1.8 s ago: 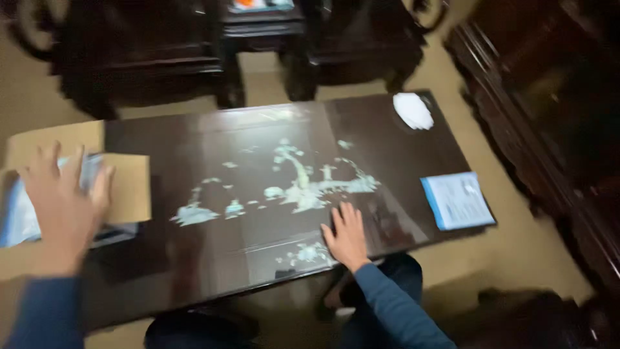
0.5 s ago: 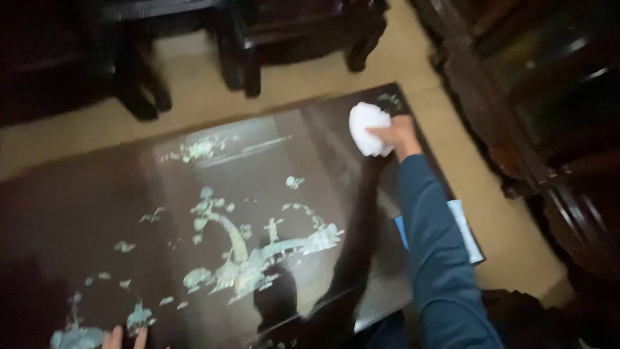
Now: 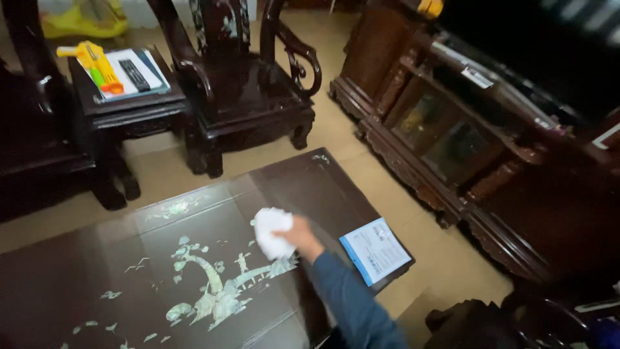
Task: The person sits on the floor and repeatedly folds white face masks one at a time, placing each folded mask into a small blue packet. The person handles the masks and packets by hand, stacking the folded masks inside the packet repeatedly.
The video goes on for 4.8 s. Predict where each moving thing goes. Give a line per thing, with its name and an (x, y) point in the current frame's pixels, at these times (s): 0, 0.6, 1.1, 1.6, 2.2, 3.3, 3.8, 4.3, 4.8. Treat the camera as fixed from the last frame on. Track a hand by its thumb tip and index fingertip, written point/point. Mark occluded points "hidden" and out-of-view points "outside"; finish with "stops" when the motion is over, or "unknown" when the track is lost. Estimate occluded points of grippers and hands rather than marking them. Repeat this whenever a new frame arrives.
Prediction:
stack of white face masks: (274, 233) outside outside outside outside outside stops
right hand: (270, 234)/(282, 225) outside (248, 322)/(259, 305) (281, 313)/(294, 287) (280, 313)/(294, 292) (275, 312)/(292, 286) outside/(198, 344) outside/(197, 348) outside

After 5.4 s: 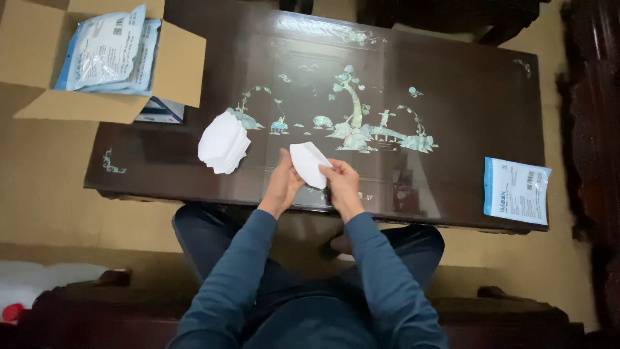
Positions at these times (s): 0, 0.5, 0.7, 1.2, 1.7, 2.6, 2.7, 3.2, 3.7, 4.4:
blue and white plastic packet: (516, 191) (516, 191) (497, 181) (355, 152) (355, 150) (359, 167) (359, 166) (340, 172) (351, 176) (357, 164)
white face mask: (310, 164) (306, 165) (306, 166) (303, 167) (318, 167) (324, 170) (324, 168) hidden hidden hidden
left hand: (284, 147)/(305, 149) (305, 158)/(304, 156) (303, 160)/(301, 158) (300, 158)/(300, 157) (317, 159)/(314, 158) (321, 160)/(323, 163) (323, 158)/(325, 162) (334, 165)/(332, 163) (335, 170)/(331, 173) (328, 172)/(329, 154)
right hand: (318, 166)/(326, 161) (477, 181)/(511, 184) (467, 191)/(483, 189) (327, 176)/(339, 163) (340, 175)/(344, 175) (337, 179)/(341, 183) (339, 177)/(341, 183) (351, 176)/(357, 176) (363, 179)/(368, 172) (347, 179)/(353, 165)

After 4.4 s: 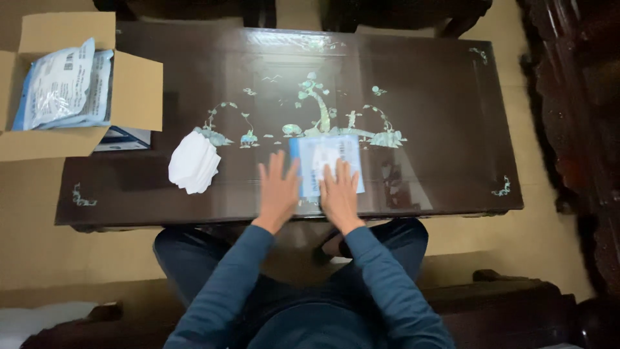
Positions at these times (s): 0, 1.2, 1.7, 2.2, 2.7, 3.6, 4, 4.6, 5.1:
blue and white plastic packet: (326, 166) (407, 160) stops
white face mask: hidden hidden hidden hidden hidden (175, 168) (212, 168) (301, 159) (299, 183)
left hand: (300, 177)/(298, 160) (201, 163)/(192, 145) (191, 169)/(168, 160) (190, 171)/(164, 162) (186, 172)/(164, 165) (173, 167)/(162, 166) (202, 167)/(201, 163) (294, 171)/(289, 168) (295, 191)/(294, 174)
right hand: (321, 182)/(326, 167) (325, 184)/(331, 168) (327, 183)/(332, 168) (327, 182)/(332, 167) (327, 181)/(332, 167) (326, 181)/(332, 167) (329, 168)/(336, 155) (302, 170)/(303, 172) (310, 177)/(306, 170)

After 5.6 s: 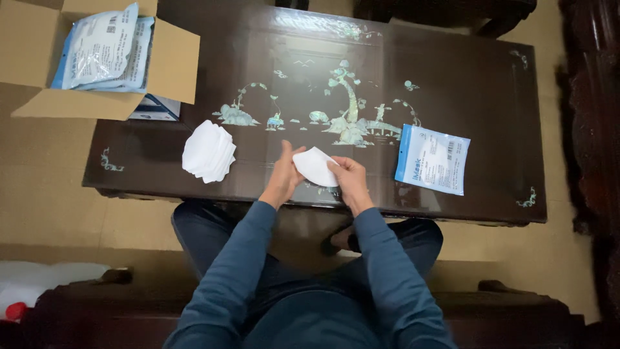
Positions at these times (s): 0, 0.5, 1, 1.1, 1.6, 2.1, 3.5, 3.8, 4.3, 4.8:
blue and white plastic packet: (432, 159) (432, 159) (434, 161) (435, 160) (433, 162) (436, 163) (361, 173) (353, 176) (349, 176) (347, 175)
left hand: (283, 139)/(304, 148) (315, 156)/(311, 157) (319, 160)/(313, 162) (319, 161)/(314, 160) (319, 165)/(314, 164) (320, 165)/(315, 164) (364, 169)/(362, 179) (354, 173)/(347, 170) (353, 167)/(348, 170) (349, 170)/(337, 165)
right hand: (328, 163)/(332, 158) (411, 149)/(426, 144) (406, 162)/(417, 162) (407, 164)/(418, 161) (410, 166)/(418, 160) (412, 165)/(416, 166) (342, 191)/(345, 188) (378, 174)/(379, 170) (362, 183)/(365, 174) (364, 174)/(365, 168)

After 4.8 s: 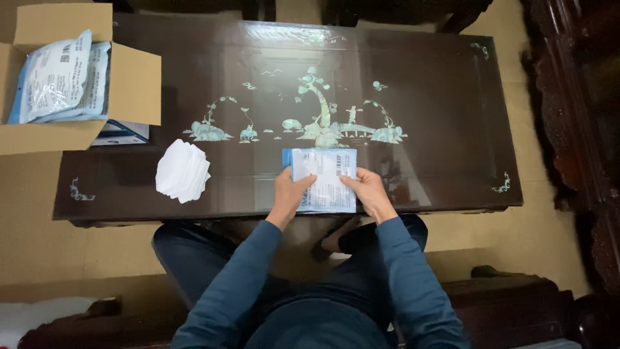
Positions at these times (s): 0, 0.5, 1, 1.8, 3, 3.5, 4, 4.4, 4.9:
blue and white plastic packet: (321, 180) (319, 173) (404, 159) stops
white face mask: hidden hidden hidden hidden hidden (166, 170) (218, 167) (298, 160) (302, 154)
left hand: (322, 175)/(310, 171) (307, 183)/(308, 166) (279, 176)/(270, 160) (190, 168)/(175, 155) (177, 170)/(156, 164) (159, 173)/(145, 171) (202, 165)/(198, 158) (291, 160)/(289, 161) (301, 170)/(297, 165)
right hand: (338, 178)/(339, 171) (310, 184)/(314, 167) (393, 166)/(399, 153) (327, 175)/(331, 160) (328, 173)/(331, 160) (328, 172)/(331, 160) (331, 159)/(333, 147) (304, 169)/(305, 168) (304, 169)/(307, 167)

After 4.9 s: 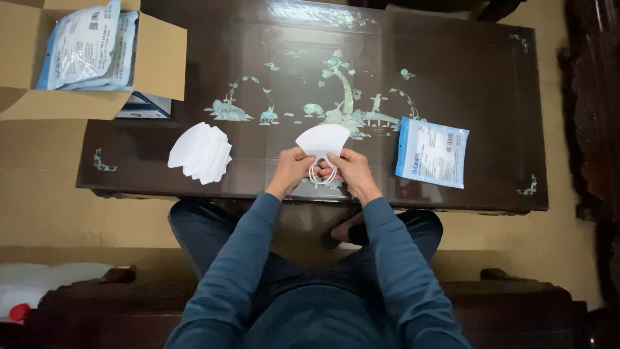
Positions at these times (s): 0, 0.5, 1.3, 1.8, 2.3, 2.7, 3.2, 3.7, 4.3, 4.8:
blue and white plastic packet: (432, 152) (432, 152) (432, 152) (424, 153) (382, 157) (374, 162) (364, 164) (352, 169) (349, 163) (361, 158)
white face mask: (323, 141) (321, 167) (313, 168) (323, 169) (344, 171) (347, 167) hidden hidden hidden hidden
left hand: (320, 157)/(317, 151) (312, 164)/(316, 162) (318, 151)/(315, 158) (329, 156)/(324, 160) (348, 164)/(343, 164) (350, 152)/(346, 162) (354, 157)/(352, 158) (334, 164)/(334, 159) (330, 161)/(312, 141) (314, 157)/(311, 141)
right hand: (325, 155)/(327, 154) (346, 139)/(332, 152) (409, 143)/(417, 141) (400, 157)/(403, 161) (368, 168)/(370, 169) (355, 172)/(358, 173) (350, 177)/(357, 171) (375, 171)/(379, 165) (364, 163)/(370, 160) (358, 166)/(364, 151)

